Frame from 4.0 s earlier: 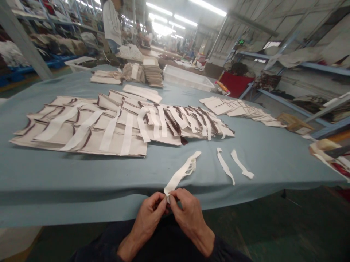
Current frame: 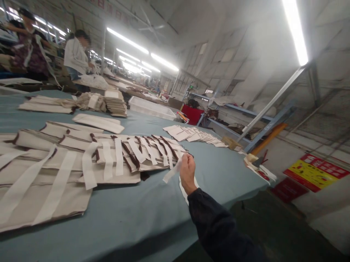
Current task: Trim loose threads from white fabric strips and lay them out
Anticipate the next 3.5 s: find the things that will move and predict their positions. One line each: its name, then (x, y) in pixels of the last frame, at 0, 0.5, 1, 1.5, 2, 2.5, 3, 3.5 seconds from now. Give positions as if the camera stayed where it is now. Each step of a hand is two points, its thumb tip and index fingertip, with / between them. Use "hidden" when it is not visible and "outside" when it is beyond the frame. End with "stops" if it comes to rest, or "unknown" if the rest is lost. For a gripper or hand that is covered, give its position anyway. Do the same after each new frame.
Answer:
short white fabric strip: (173, 172) (159, 200) stops
right hand: (185, 155)/(182, 160) (143, 241)/(141, 223) outside outside outside outside outside outside

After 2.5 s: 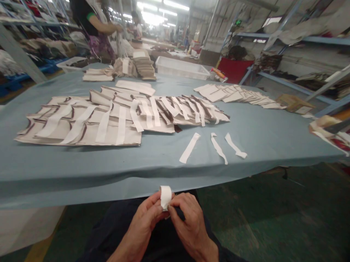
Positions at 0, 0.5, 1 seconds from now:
bunch of white fabric strips: (166, 197) (165, 196) (167, 204)
left hand: (168, 202)/(174, 191) (168, 202)/(170, 189) (171, 209)/(174, 202)
right hand: (170, 205)/(170, 210) (169, 203)/(168, 211) (189, 183)/(186, 190)

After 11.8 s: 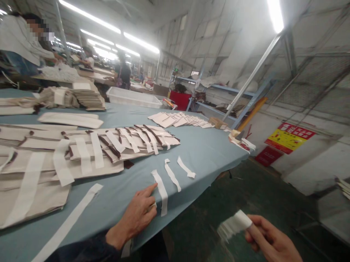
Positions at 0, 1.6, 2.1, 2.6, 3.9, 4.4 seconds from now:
frayed white fabric strip: (234, 225) (108, 211) (111, 210) stops
right hand: (240, 218)/(238, 220) (110, 242)/(96, 226) (136, 244)/(132, 247) outside outside outside

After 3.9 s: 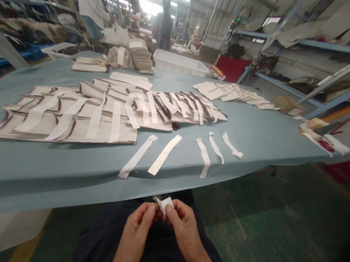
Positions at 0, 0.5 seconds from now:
left hand: (158, 204)/(162, 213) (167, 213)/(166, 212)

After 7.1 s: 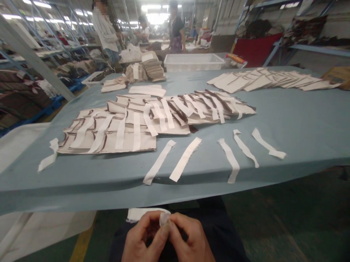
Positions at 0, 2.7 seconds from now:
white fabric strip: (165, 218) (80, 171)
left hand: (169, 221)/(168, 220) (22, 183)/(29, 185)

